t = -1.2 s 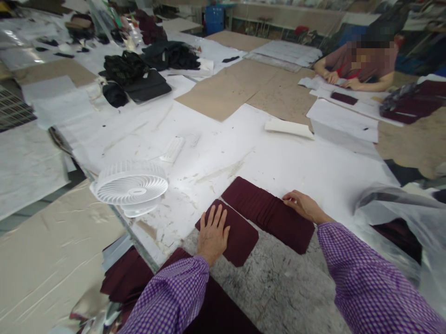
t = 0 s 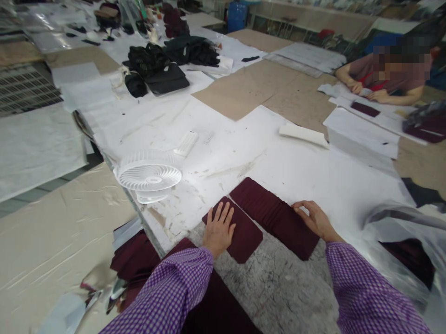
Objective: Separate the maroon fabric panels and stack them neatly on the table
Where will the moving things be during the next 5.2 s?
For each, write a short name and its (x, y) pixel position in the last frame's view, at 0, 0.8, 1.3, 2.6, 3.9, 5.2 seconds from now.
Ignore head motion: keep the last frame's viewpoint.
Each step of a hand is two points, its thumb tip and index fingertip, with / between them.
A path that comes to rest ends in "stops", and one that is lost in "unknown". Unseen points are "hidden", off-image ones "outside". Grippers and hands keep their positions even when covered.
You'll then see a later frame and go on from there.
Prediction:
right hand: (295, 208)/(294, 207) (293, 207)/(294, 208) (295, 210)/(295, 209) (308, 227)/(309, 224) (312, 218)/(309, 212) (241, 241)/(243, 224)

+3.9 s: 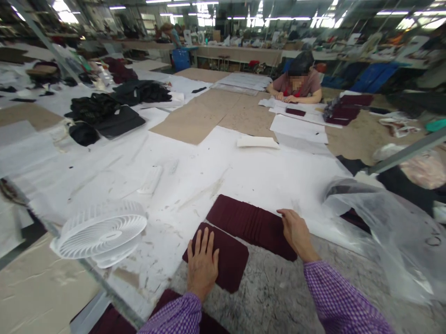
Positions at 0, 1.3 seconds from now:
left hand: (214, 250)/(213, 233) (210, 263)/(206, 242)
right hand: (279, 217)/(276, 212) (221, 270)/(222, 248)

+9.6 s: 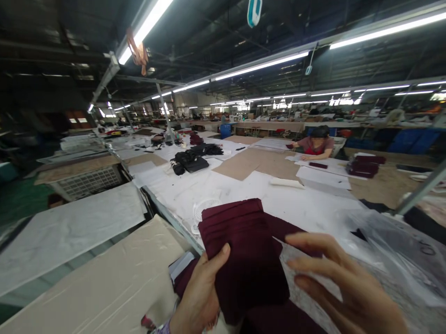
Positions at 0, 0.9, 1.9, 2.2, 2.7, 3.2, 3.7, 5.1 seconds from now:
stack of maroon fabric panels: (244, 258) (253, 254) (253, 271) (249, 264) (244, 266) (243, 264) (238, 267) (235, 267)
left hand: (230, 244)/(226, 230) (240, 243)/(244, 230) (215, 230)/(250, 234) (214, 232)/(247, 230) (228, 255)/(233, 235) (233, 255)/(232, 243) (229, 260)/(232, 248) (227, 258)/(229, 245)
right hand: (296, 283)/(288, 275) (265, 254)/(259, 243) (266, 256)/(258, 248) (261, 252)/(254, 241) (254, 251)/(249, 240) (261, 247)/(262, 233) (262, 247)/(261, 242) (257, 250)/(260, 238)

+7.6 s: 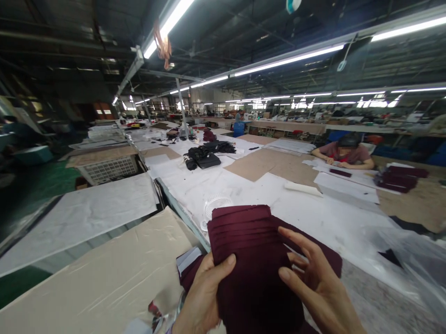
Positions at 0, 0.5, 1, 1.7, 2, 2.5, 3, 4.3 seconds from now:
stack of maroon fabric panels: (252, 267) (253, 267) (244, 264) (244, 267) (240, 266) (240, 264) (255, 268) (252, 267)
left hand: (236, 255)/(236, 246) (238, 256)/(237, 242) (233, 250)/(228, 236) (234, 254)/(229, 230) (229, 251)/(226, 235) (231, 255)/(228, 241) (244, 267)/(244, 251) (244, 265)/(250, 249)
right hand: (281, 263)/(281, 239) (284, 266)/(278, 261) (275, 278)/(280, 303) (268, 273)/(281, 296) (267, 273)/(278, 296) (275, 277)/(277, 279) (279, 263)/(270, 246) (274, 246)/(275, 256)

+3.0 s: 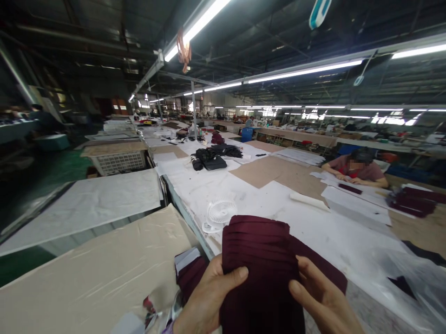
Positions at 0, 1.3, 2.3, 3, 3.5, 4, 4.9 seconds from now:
stack of maroon fabric panels: (261, 275) (258, 273) (245, 260) (257, 272) (260, 273) (256, 268) (256, 269)
left hand: (251, 272)/(250, 256) (250, 271)/(257, 255) (236, 246)/(234, 235) (248, 262)/(249, 250) (230, 244)/(250, 247) (222, 235)/(248, 234) (244, 263)/(245, 252)
right hand: (286, 273)/(277, 255) (282, 255)/(281, 265) (267, 276)/(254, 257) unknown

